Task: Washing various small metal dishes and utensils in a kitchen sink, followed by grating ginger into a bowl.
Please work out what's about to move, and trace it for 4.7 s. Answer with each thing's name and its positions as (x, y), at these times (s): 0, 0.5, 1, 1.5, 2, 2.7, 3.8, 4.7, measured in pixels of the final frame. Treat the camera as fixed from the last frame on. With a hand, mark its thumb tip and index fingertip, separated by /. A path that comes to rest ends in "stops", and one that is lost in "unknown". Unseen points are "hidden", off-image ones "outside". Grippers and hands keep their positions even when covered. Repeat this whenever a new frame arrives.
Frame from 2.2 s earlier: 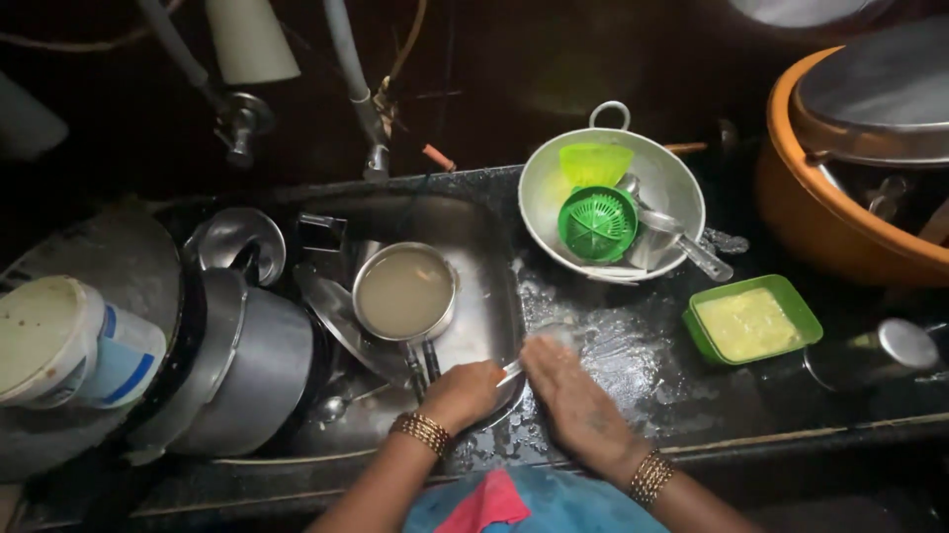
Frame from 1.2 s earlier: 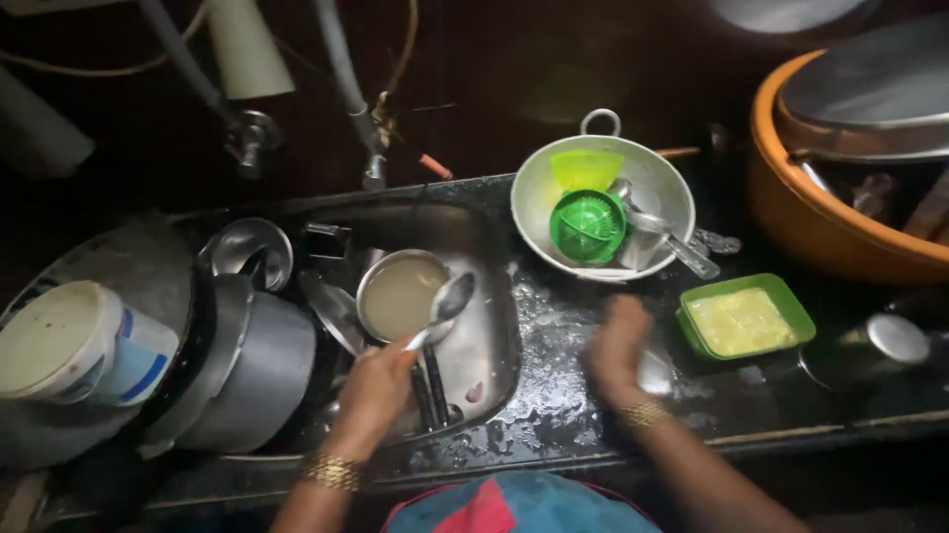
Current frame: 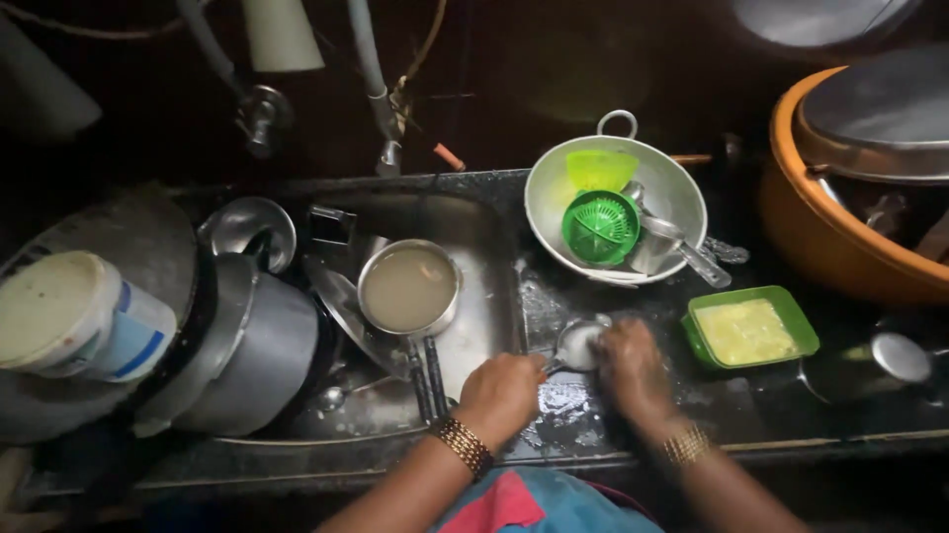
large steel serving spoon: (555, 361) (552, 367) (553, 364) (551, 364) (560, 360) (550, 305) (465, 308) (481, 304)
left hand: (540, 376)/(539, 375) (533, 380)/(531, 384) (535, 379)/(537, 384) (536, 380)/(532, 381) (553, 363)/(553, 362) (539, 333)/(535, 329) (410, 291)/(419, 307) (423, 299)/(432, 311)
right hand: (589, 343)/(583, 340) (582, 352)/(579, 350) (582, 350)/(579, 345) (581, 346)/(584, 346) (585, 348)/(584, 348) (597, 332)/(590, 328) (478, 256)/(500, 286) (521, 239)/(533, 269)

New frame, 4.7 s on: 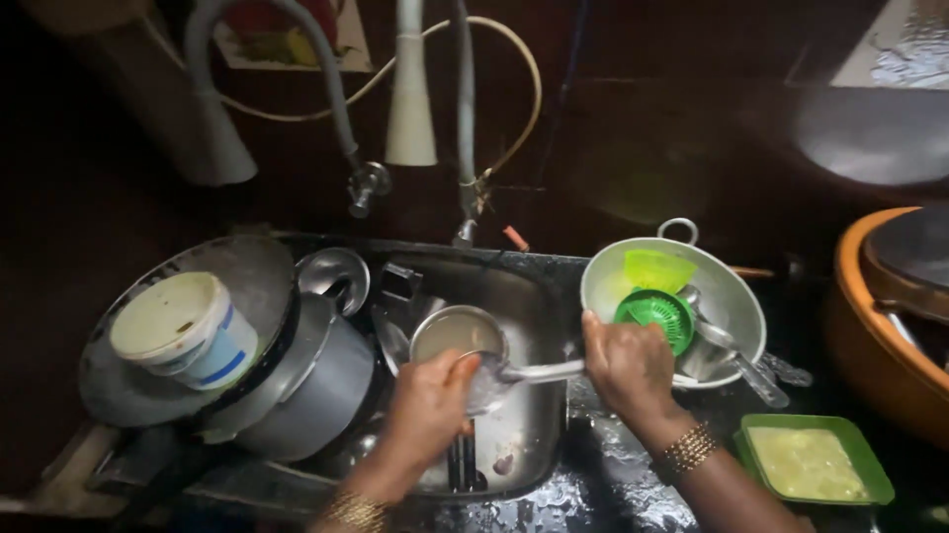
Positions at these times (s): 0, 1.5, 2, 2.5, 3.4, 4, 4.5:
large steel serving spoon: (534, 372) hidden hidden hidden (727, 333) stops
green scrub pad: hidden hidden hidden hidden hidden (491, 336) (500, 313)
small steel spoon: hidden hidden hidden hidden (494, 340) (497, 316) (500, 335)
left hand: (485, 357)/(490, 369) (412, 454)/(411, 452) (402, 465)/(398, 458) (396, 436)/(394, 428) (499, 342)/(511, 357) (499, 361)/(505, 360) (513, 362)/(518, 370)

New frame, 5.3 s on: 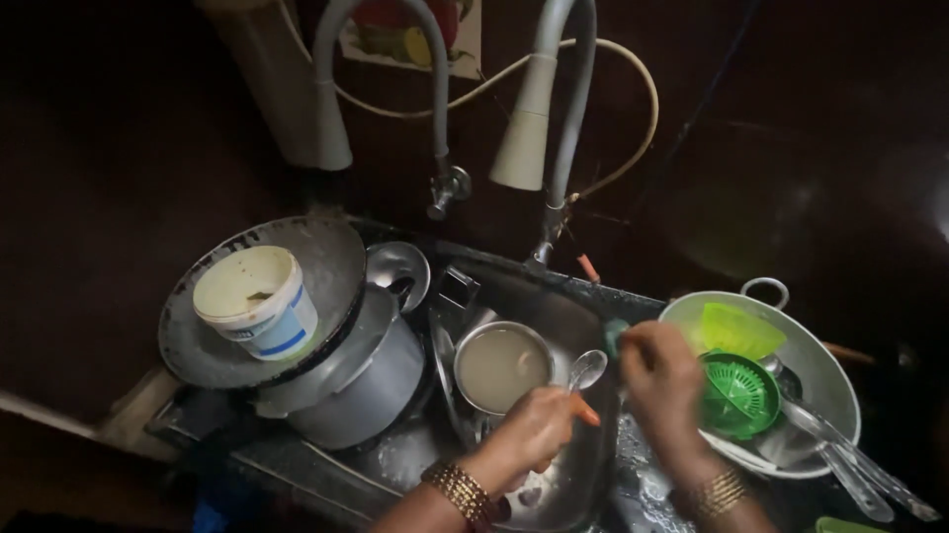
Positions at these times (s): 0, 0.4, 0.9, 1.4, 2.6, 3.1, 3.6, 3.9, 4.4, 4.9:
green scrub pad: (615, 336) (693, 368) (591, 365) hidden hidden hidden hidden hidden (656, 311) hidden
small steel spoon: (583, 376) (581, 375) (571, 386) (602, 353) (605, 346) (606, 340) (611, 337) (607, 313) (631, 372) (638, 383)
left hand: (564, 403)/(582, 423) (565, 400)/(573, 416) (582, 405)/(582, 416) (580, 379)/(585, 386) (594, 337)/(595, 335) (603, 340)/(603, 337) (616, 342)/(612, 336) (586, 329)/(598, 333) (611, 391)/(615, 400) (617, 396)/(620, 407)
right hand: (625, 351)/(627, 346) (711, 333)/(669, 343) (587, 332)/(596, 341) (654, 312)/(634, 338) (686, 300)/(678, 365) (663, 297)/(662, 346) (648, 312)/(654, 321) (617, 370)/(616, 350) (619, 309)/(621, 341) (646, 321)/(646, 348)

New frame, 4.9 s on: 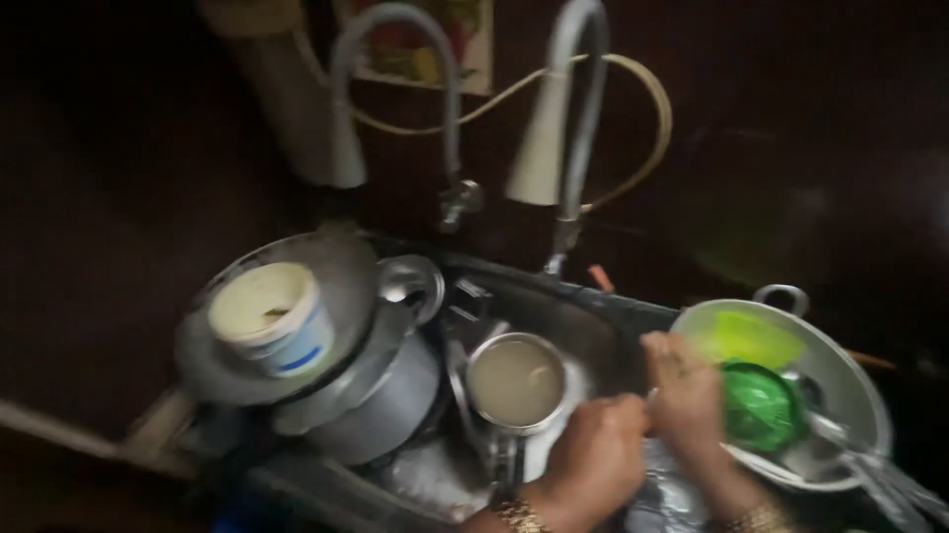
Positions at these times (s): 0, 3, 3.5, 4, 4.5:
small steel spoon: hidden (485, 367) (515, 352) (549, 334) outside
small steel bowl: (409, 289) (518, 388) (508, 399) stops
left hand: (629, 413)/(633, 424) (540, 421)/(541, 411) (521, 405)/(517, 401) (540, 360)/(546, 368) outside

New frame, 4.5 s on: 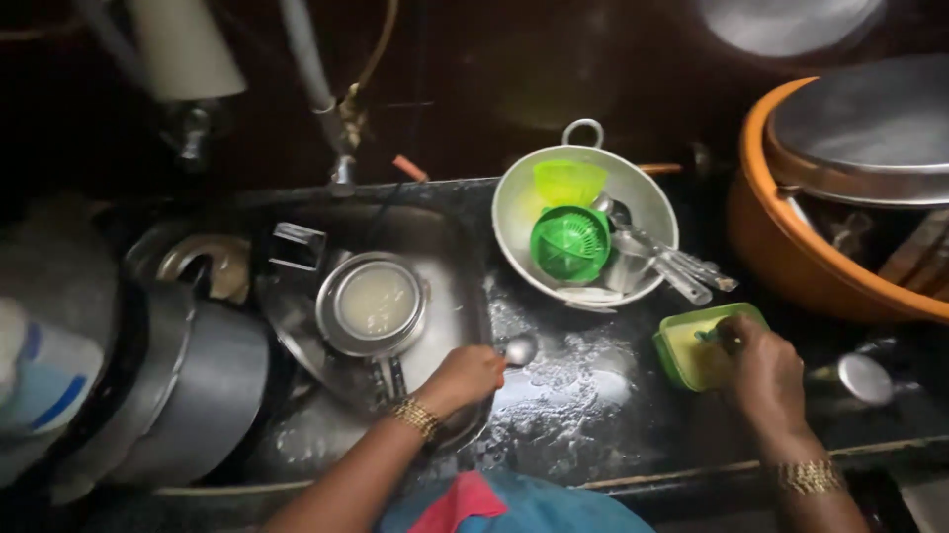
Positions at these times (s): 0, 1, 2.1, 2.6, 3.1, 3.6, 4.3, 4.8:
green scrub pad: (712, 336) (524, 345) (544, 342) (575, 348) (538, 337) (529, 339) (516, 342) hidden
left hand: (503, 371)/(494, 381) (514, 357)/(501, 365) (510, 353)/(495, 367) (503, 351)/(495, 366) (505, 372)/(502, 373) stops
right hand: (708, 346)/(729, 325) (532, 358)/(522, 344) (541, 357)/(530, 340) (582, 357)/(575, 341) (535, 341)/(539, 347) (535, 345)/(540, 346) (530, 349)/(537, 348) (526, 351)/(531, 350)

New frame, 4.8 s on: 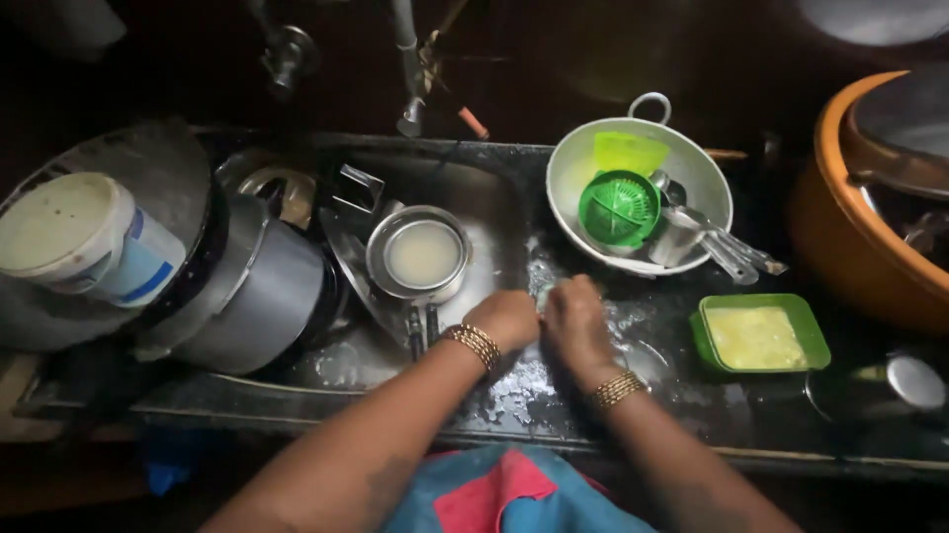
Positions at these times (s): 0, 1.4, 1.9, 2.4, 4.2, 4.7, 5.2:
small steel spoon: hidden (487, 197) (505, 187) (524, 196) hidden hidden hidden
small steel bowl: (420, 252) (420, 252) (420, 252) (420, 252) (404, 252) (437, 233) (452, 212)
left hand: (537, 326)/(528, 329) (470, 172)/(481, 198) (479, 155)/(489, 177) (507, 156)/(507, 186) (416, 262)/(421, 258) (368, 182)/(400, 199) (403, 169)/(448, 194)
right hand: (558, 305)/(564, 305) (547, 155)/(557, 189) (551, 136)/(566, 181) (540, 150)/(561, 169) (844, 283)/(833, 271) (771, 278)/(770, 259) (462, 186)/(455, 147)

